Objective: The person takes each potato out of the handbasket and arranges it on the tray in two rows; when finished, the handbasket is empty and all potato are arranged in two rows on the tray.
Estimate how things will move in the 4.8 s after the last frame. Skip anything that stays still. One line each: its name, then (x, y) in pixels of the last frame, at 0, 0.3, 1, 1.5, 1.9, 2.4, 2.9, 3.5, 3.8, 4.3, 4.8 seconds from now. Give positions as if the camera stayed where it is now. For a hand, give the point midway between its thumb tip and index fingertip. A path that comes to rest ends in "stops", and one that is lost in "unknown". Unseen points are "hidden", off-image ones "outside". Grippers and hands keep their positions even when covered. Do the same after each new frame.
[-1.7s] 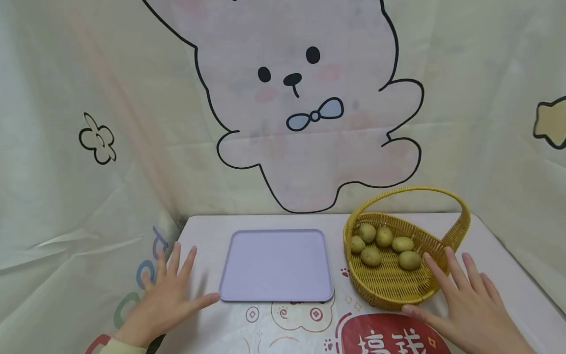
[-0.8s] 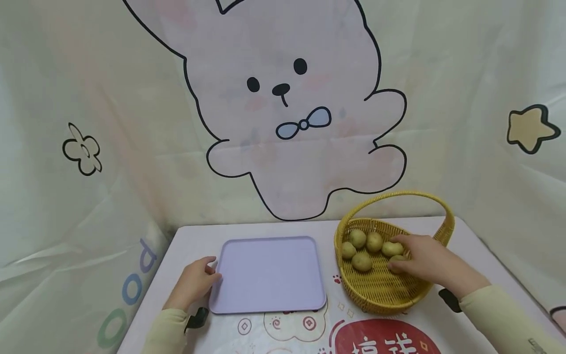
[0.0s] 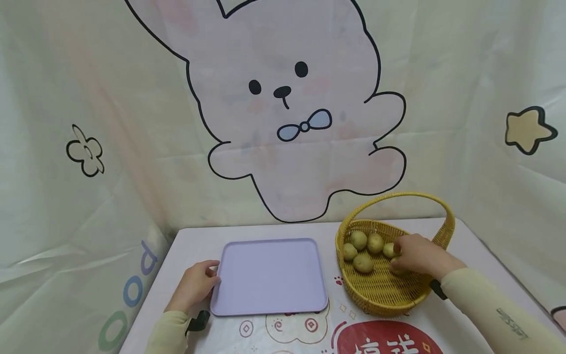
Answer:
small yellow potato: (397, 265) (396, 265) (396, 268) (396, 272) (393, 275) (380, 267) (347, 273) (279, 270) (257, 262) (246, 257) (244, 256)
right hand: (399, 263) (398, 265) (404, 264) (406, 271) (400, 273) (384, 269) (351, 276) (284, 271) (263, 263) (251, 257) (248, 255)

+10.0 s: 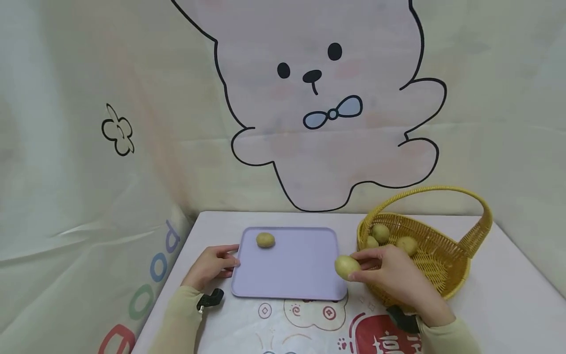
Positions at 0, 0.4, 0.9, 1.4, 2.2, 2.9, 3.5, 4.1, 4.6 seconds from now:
pale yellow potato: (348, 267) (307, 259) (293, 246) (290, 241) stops
right hand: (353, 270) (313, 262) (299, 247) (295, 241) (295, 241) (297, 240) (303, 243) (399, 259) (419, 241)

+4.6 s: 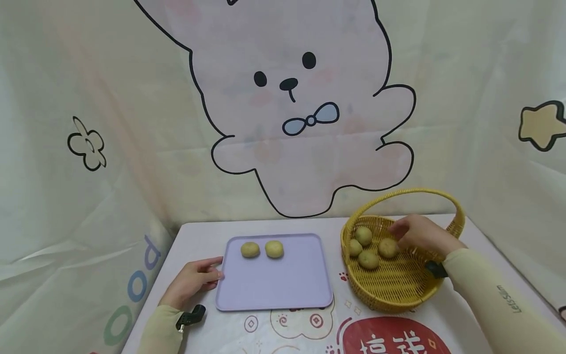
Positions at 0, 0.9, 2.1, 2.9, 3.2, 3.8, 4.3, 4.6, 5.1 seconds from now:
brownish oval potato: (388, 248) (384, 249) (376, 257) (303, 264) (292, 254) (299, 246) stops
right hand: (400, 241) (393, 249) (384, 260) (309, 265) (298, 255) (305, 247) stops

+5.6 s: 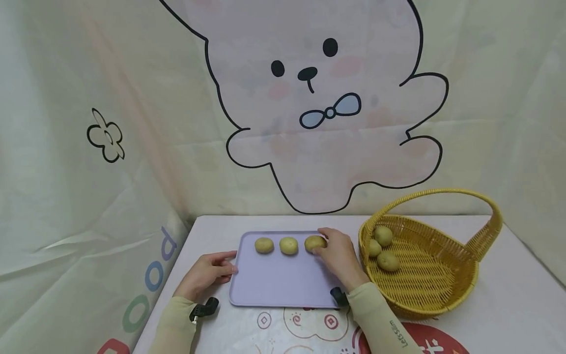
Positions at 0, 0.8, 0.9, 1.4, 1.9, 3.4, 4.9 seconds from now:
round greenish potato: (383, 236) (383, 236) (383, 236) (383, 236) (383, 236) (402, 261) (258, 276)
right hand: (321, 241) (366, 272) (382, 267) (397, 238) (389, 237) (409, 263) (261, 277)

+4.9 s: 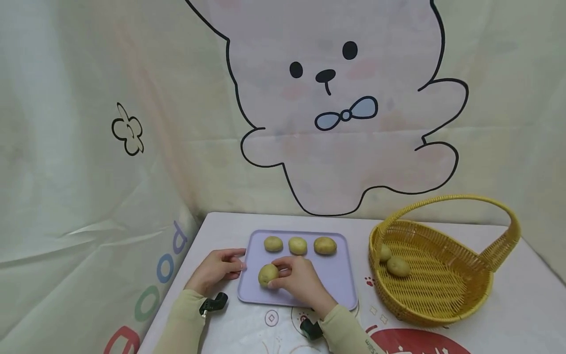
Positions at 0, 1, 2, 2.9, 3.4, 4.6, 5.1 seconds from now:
right hand: (273, 277) (264, 277) (274, 279) (278, 281) (337, 292) (409, 262) (405, 267)

